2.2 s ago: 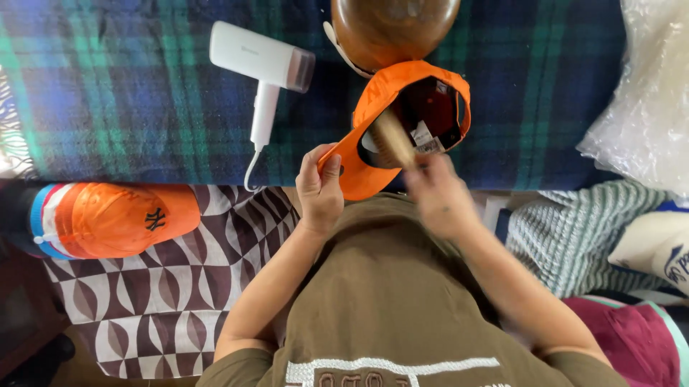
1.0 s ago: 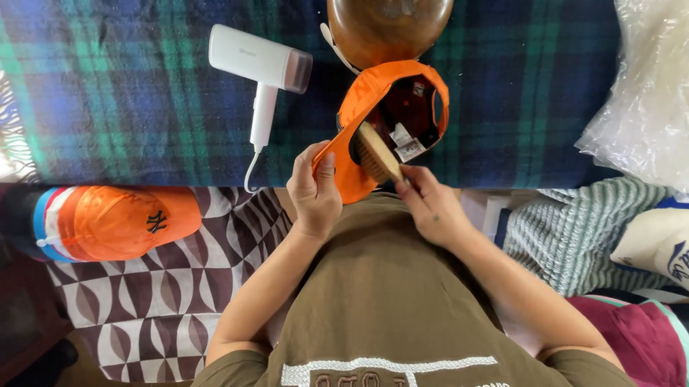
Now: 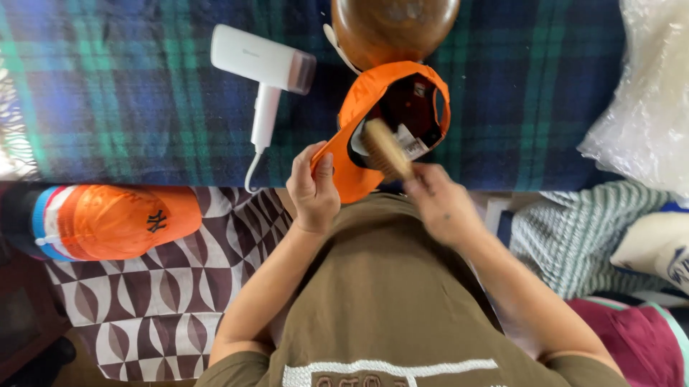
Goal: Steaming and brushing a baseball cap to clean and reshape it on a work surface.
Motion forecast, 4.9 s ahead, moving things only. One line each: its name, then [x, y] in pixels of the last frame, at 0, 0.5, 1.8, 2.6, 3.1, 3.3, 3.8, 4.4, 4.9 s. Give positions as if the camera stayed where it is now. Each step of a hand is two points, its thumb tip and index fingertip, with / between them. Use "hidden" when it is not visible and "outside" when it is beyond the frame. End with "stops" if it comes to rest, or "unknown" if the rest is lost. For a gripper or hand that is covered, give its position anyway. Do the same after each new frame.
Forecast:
orange baseball cap: [384, 127] [378, 138] [381, 97] [384, 104] [386, 93] [393, 92] [407, 109] [429, 91] [425, 103]
wooden brush: [391, 154] [406, 155] [413, 145] [410, 124] [396, 159] [429, 166] [398, 181] [408, 148] [409, 167]
left hand: [326, 154]/[321, 144] [329, 145]/[325, 133] [341, 110]/[333, 86] [345, 129]/[339, 112] [344, 108]/[331, 78] [359, 81]/[353, 29] [388, 75]/[403, 49] [396, 81]/[409, 43] [392, 94]/[397, 51]
right hand: [409, 181]/[413, 171] [421, 187]/[427, 166] [433, 183]/[441, 154] [419, 163]/[422, 147] [405, 186]/[415, 172] [459, 198]/[457, 173] [429, 200]/[407, 180] [428, 181]/[415, 154] [439, 191]/[413, 165]

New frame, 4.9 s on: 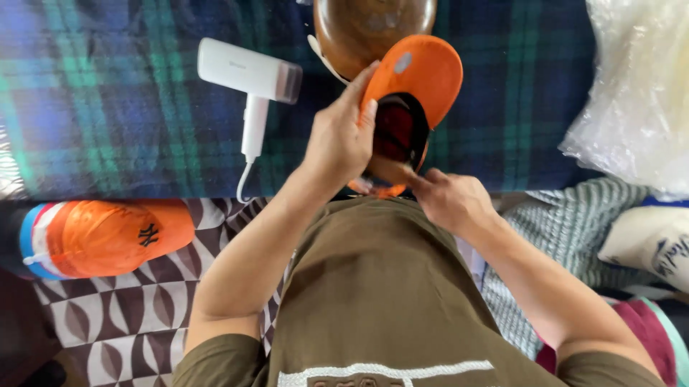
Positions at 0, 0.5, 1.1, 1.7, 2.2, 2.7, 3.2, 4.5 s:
orange baseball cap: [404, 111] [392, 114] [381, 112] [377, 114] [373, 109] [377, 115] [387, 104] [369, 110]
wooden brush: [394, 172] [393, 140] [370, 163] [421, 131] [369, 176] [412, 144] [395, 168] [436, 163]
left hand: [372, 104]/[374, 63] [354, 113]/[351, 76] [344, 146]/[322, 121] [338, 137]/[314, 116] [334, 133]/[310, 110] [334, 131]/[314, 102] [366, 85]/[365, 33] [315, 107]/[295, 75]
right hand: [425, 194]/[398, 170] [421, 164]/[413, 143] [386, 187]/[385, 171] [434, 168]/[439, 149] [386, 207]/[388, 188] [419, 176]/[418, 153] [429, 185]/[417, 176] [451, 196]/[454, 176]

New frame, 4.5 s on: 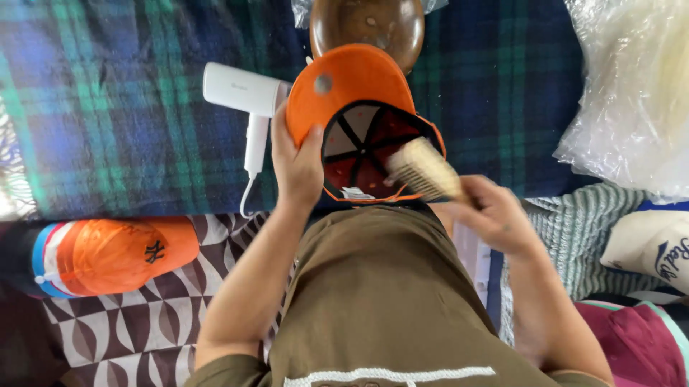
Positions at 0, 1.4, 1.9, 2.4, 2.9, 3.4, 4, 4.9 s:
orange baseball cap: [363, 127] [388, 154] [392, 149] [381, 156] [394, 148] [385, 152] [388, 148] [377, 165]
wooden brush: [431, 174] [410, 135] [374, 158] [415, 142] [391, 156] [382, 165] [392, 150] [441, 136]
left hand: [311, 126]/[292, 98] [342, 169]/[342, 167] [341, 172]/[340, 173] [335, 176]/[335, 177] [343, 169]/[344, 168] [345, 163]/[345, 161] [348, 161]/[349, 162] [366, 148]/[355, 149]
right hand: [446, 205]/[448, 187] [417, 157]/[425, 154] [384, 183]/[388, 179] [426, 160]/[433, 161] [406, 187]/[409, 173] [394, 191]/[399, 180] [408, 183]/[412, 182] [430, 154]/[450, 150]

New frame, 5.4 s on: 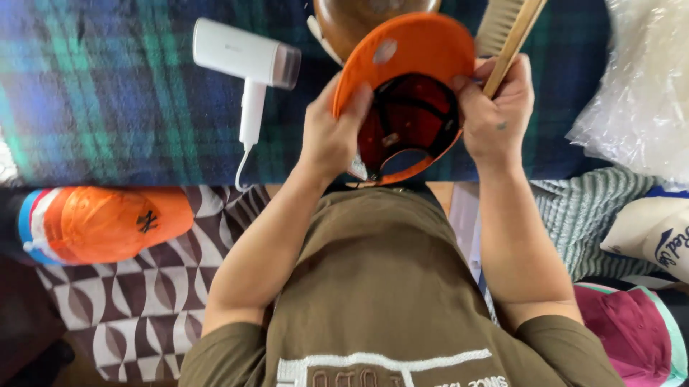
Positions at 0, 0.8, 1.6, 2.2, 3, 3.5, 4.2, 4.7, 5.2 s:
orange baseball cap: [404, 99] [404, 98] [395, 103] [402, 108] [372, 118] [391, 133] [394, 127] stops
wooden brush: [508, 38] [398, 122] [395, 125] [371, 192] [482, 110] [450, 46] [423, 104] [383, 126] [378, 127]
left hand: [363, 86]/[369, 75] [363, 75]/[374, 59] [380, 75]/[384, 52] [372, 81]/[371, 52] [305, 126]/[291, 116] [344, 145]/[343, 149] [350, 153]/[347, 150] [344, 143]/[339, 141] [342, 151]/[340, 154]
right hand: [457, 76]/[482, 75] [419, 156]/[422, 126] [417, 150]/[406, 118] [406, 210]/[385, 186] [454, 147]/[490, 138] [452, 86]/[475, 75] [428, 132]/[432, 130] [397, 161]/[400, 144] [393, 160]/[397, 146]

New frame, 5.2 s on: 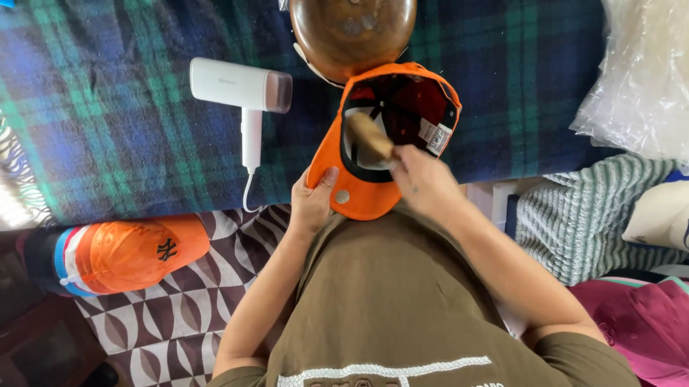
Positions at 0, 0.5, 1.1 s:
orange baseball cap: [383, 138] [373, 140] [365, 144]
wooden brush: [374, 138] [409, 113] [410, 142]
left hand: [339, 166]/[338, 168] [331, 159]/[327, 160] [330, 150]/[333, 157]
right hand: [391, 169]/[394, 154] [419, 147]/[427, 134] [436, 168]/[431, 152]

